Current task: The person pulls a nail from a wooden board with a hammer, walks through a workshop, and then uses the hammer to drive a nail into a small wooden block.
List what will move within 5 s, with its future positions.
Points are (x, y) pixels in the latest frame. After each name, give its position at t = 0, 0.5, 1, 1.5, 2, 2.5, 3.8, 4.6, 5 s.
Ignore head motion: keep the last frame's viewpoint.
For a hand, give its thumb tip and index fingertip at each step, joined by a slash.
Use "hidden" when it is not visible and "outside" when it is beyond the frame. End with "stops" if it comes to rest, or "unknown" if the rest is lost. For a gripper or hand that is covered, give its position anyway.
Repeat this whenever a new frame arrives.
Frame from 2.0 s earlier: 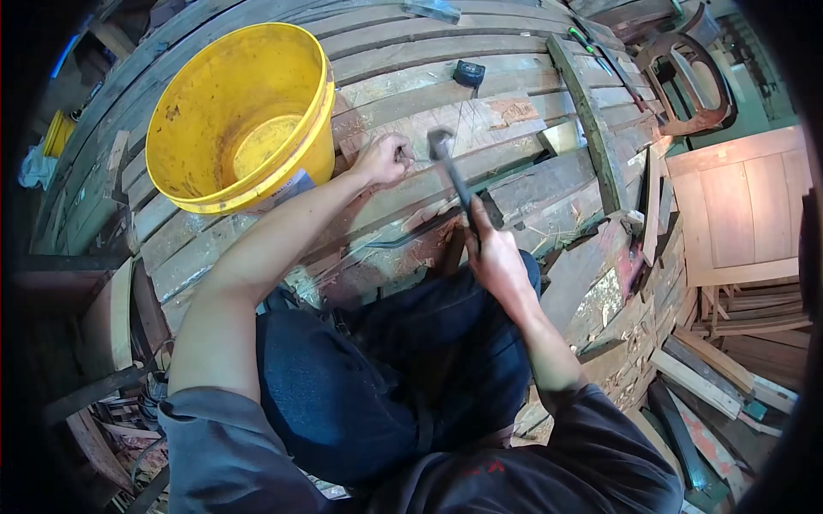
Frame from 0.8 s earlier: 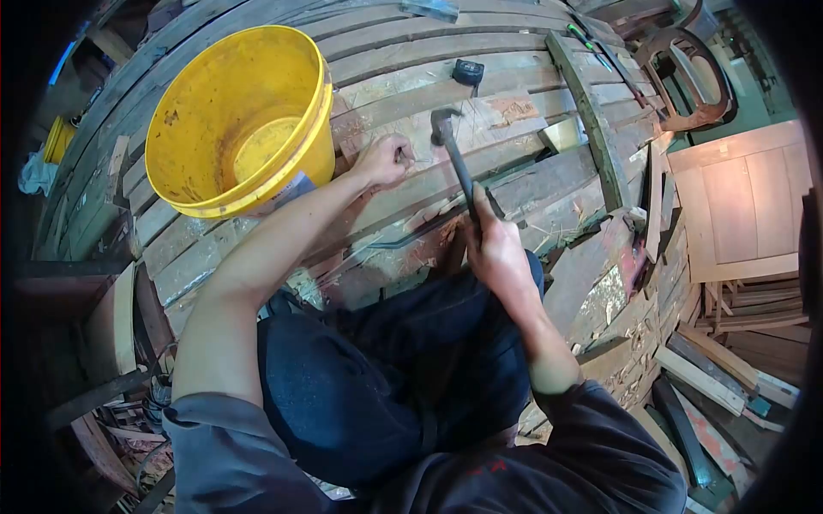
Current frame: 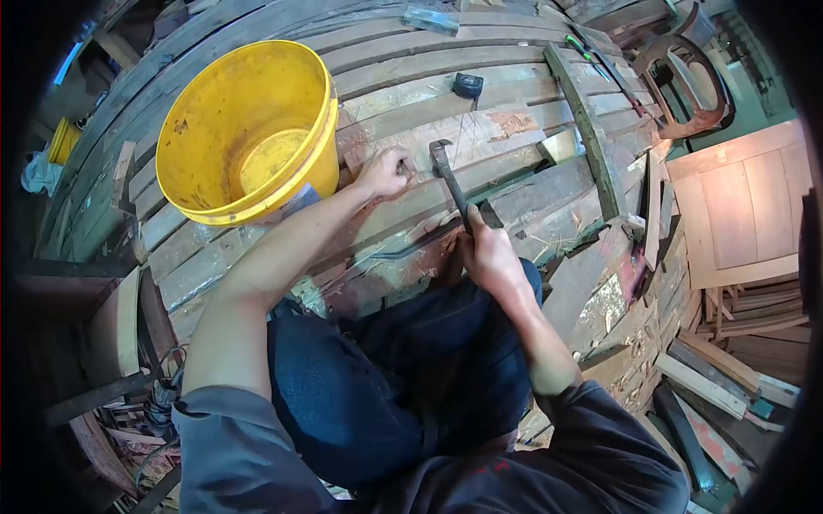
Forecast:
claw hammer with dark handle: (457, 194) (462, 181) (457, 194) (470, 209) (446, 244) (469, 264) stops
thin metal nail: (417, 171) (417, 171) (417, 171) (417, 169) (575, 143) (678, 265) (603, 273) (596, 282) (600, 280)
left hand: (408, 174)/(409, 171) (408, 173)/(407, 171) (411, 174)/(410, 170) (408, 170)/(404, 168) (570, 151)/(561, 149) (669, 284)/(662, 275) (603, 271)/(609, 252) (589, 269)/(604, 252) (607, 267)/(616, 243)
right hand: (470, 236)/(473, 204) (471, 229)/(479, 193) (469, 236)/(473, 201) (476, 256)/(485, 223) (453, 289)/(469, 272) (564, 249)/(563, 237) (599, 280)/(600, 272) stops

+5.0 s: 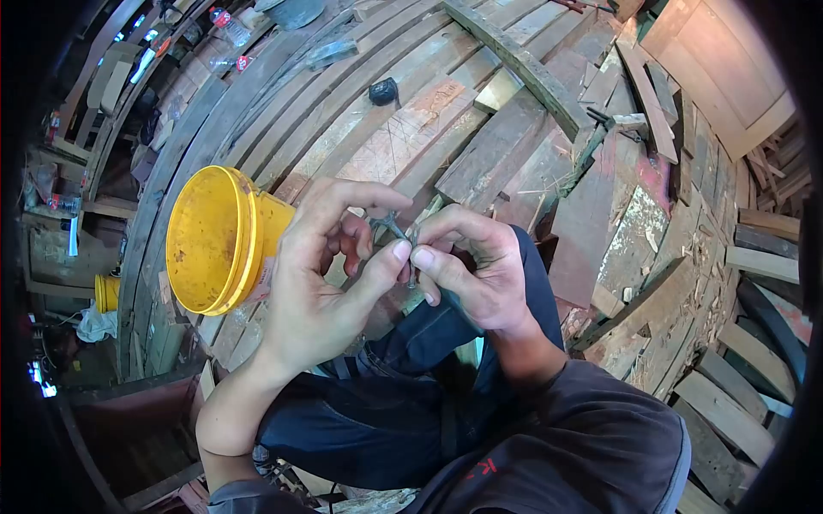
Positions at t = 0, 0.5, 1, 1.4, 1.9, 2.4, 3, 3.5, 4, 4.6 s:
thin metal nail: (411, 261) (405, 255) (393, 238) (395, 238) (397, 246) (407, 255) (415, 240) (412, 236) stops
left hand: (404, 245)/(404, 213) (397, 248)/(397, 232) (378, 230)/(383, 212) (389, 239)/(392, 234) (391, 243)/(390, 235) (405, 253)/(405, 251) (408, 257)/(399, 245) (394, 253)/(387, 249) (401, 253)/(392, 243) (392, 246)/(392, 239)
right hand: (419, 254)/(414, 250) (412, 258)/(412, 250) (401, 260)/(400, 255) (404, 256)/(402, 257) (415, 241)/(407, 229) (420, 242)/(409, 229) (430, 221)/(426, 213) (426, 225)/(423, 212) (427, 219)/(428, 208) (424, 218)/(427, 207)

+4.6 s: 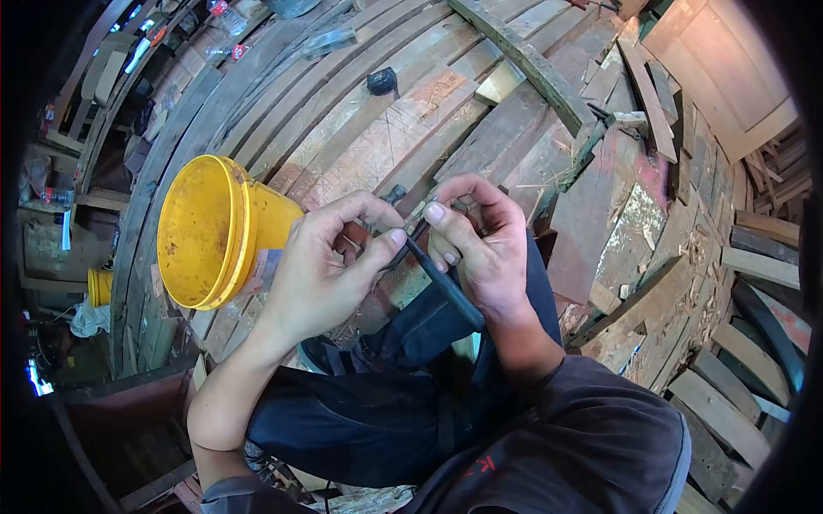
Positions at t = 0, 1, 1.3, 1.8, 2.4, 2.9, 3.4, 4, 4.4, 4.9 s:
claw hammer with dark handle: (422, 258) (422, 258) (422, 258) (407, 241) (404, 213) (390, 216) stops
thin metal nail: (411, 227) (381, 197) (337, 191) (351, 204) (359, 196) (359, 195) (358, 194) (358, 195) (358, 195) (360, 202)
left hand: (395, 240)/(395, 233) (365, 206)/(358, 202) (334, 198)/(330, 197) (345, 212)/(346, 212) (353, 205)/(349, 205) stops
right hand: (430, 211)/(433, 200) (400, 200)/(403, 186) (412, 248)/(421, 223) (429, 279)/(442, 266) (412, 237)/(424, 250) (401, 226)/(415, 249) (395, 228)/(410, 252) unknown

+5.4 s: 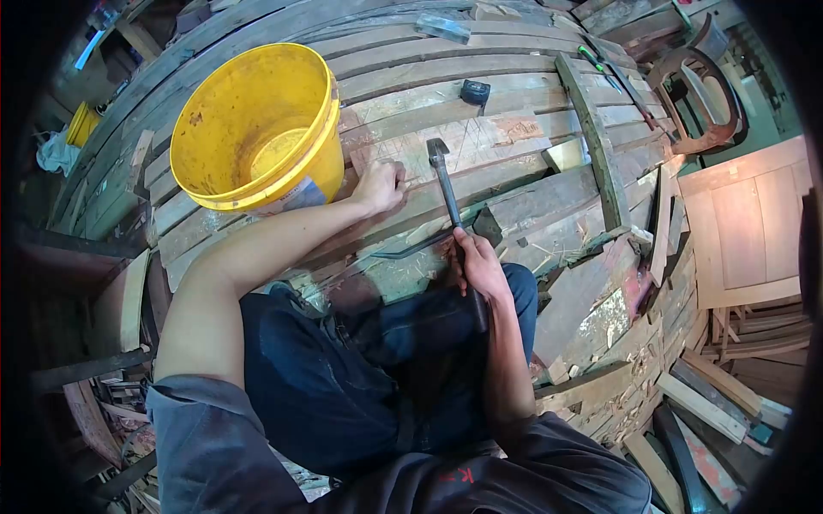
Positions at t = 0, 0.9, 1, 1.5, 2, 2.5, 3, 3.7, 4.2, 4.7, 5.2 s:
claw hammer with dark handle: (453, 209) (441, 220) (445, 215) (440, 220) (449, 220) (451, 233) (455, 223) (445, 204) stops
right hand: (459, 227)/(455, 254) (448, 235)/(449, 265) (452, 230)/(452, 262) (447, 238)/(448, 266) (448, 245)/(453, 269) (446, 253)/(444, 266) (452, 254)/(459, 258) (455, 236)/(471, 235) (454, 240)/(470, 241) (457, 243)/(471, 241) (450, 242)/(463, 235)

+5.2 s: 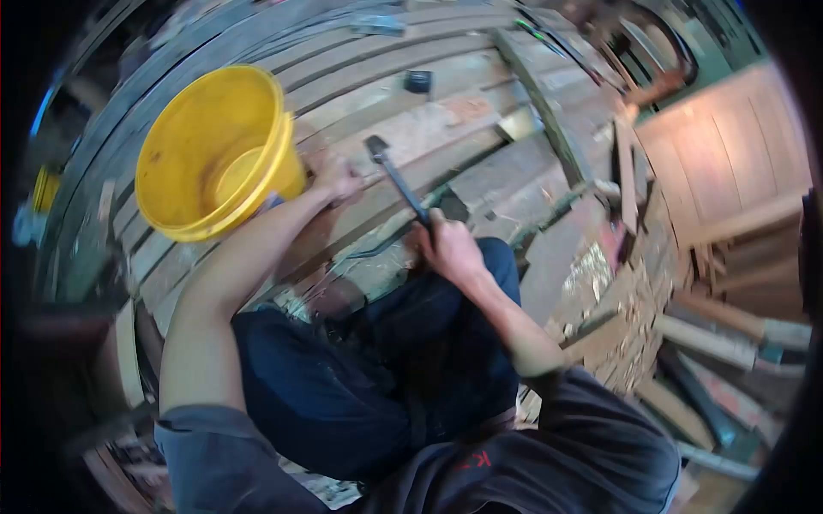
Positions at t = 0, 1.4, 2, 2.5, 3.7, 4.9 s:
claw hammer with dark handle: (406, 193) (433, 225) (427, 218) (409, 202) (411, 189) (406, 185)
right hand: (420, 227)/(431, 218) (431, 246)/(435, 252) (426, 244)/(432, 245) (419, 238)/(428, 234) (421, 226)/(432, 219) (421, 222)/(434, 215)

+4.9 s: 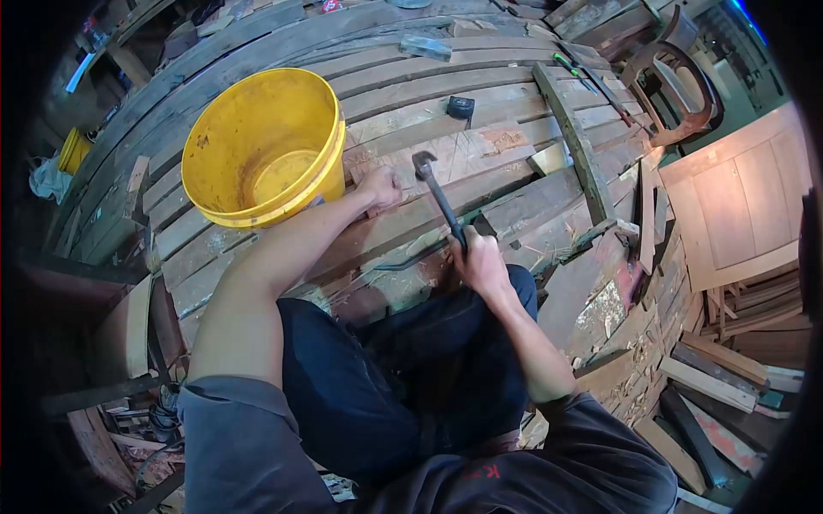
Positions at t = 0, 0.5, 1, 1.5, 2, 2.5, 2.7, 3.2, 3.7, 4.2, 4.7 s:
claw hammer with dark handle: (444, 206) (444, 216) (445, 203) (441, 208) (457, 182) (438, 165) (440, 174) stops
thin metal nail: (408, 189) (407, 188) (407, 188) (406, 187) (405, 188) (417, 201) (434, 201) (469, 221) (474, 198) (398, 60) hidden
left hand: (395, 193)/(395, 193) (396, 192)/(395, 192) (395, 193)/(394, 190) (397, 190)/(394, 190) (399, 193)/(394, 192) (410, 205)/(406, 206) (429, 208)/(426, 208) (461, 225)/(457, 223) (472, 200)/(476, 192) (376, 79)/(407, 53) (106, 54)/(124, 52)
right hand: (454, 241)/(466, 236) (455, 242)/(467, 243) (451, 240)/(463, 235) (453, 236)/(465, 234) (463, 212)/(475, 211) (457, 175)/(463, 173) (465, 193)/(463, 185) (485, 220)/(479, 218) (515, 215)/(537, 198) (482, 217)/(516, 201) (410, 205)/(404, 186)

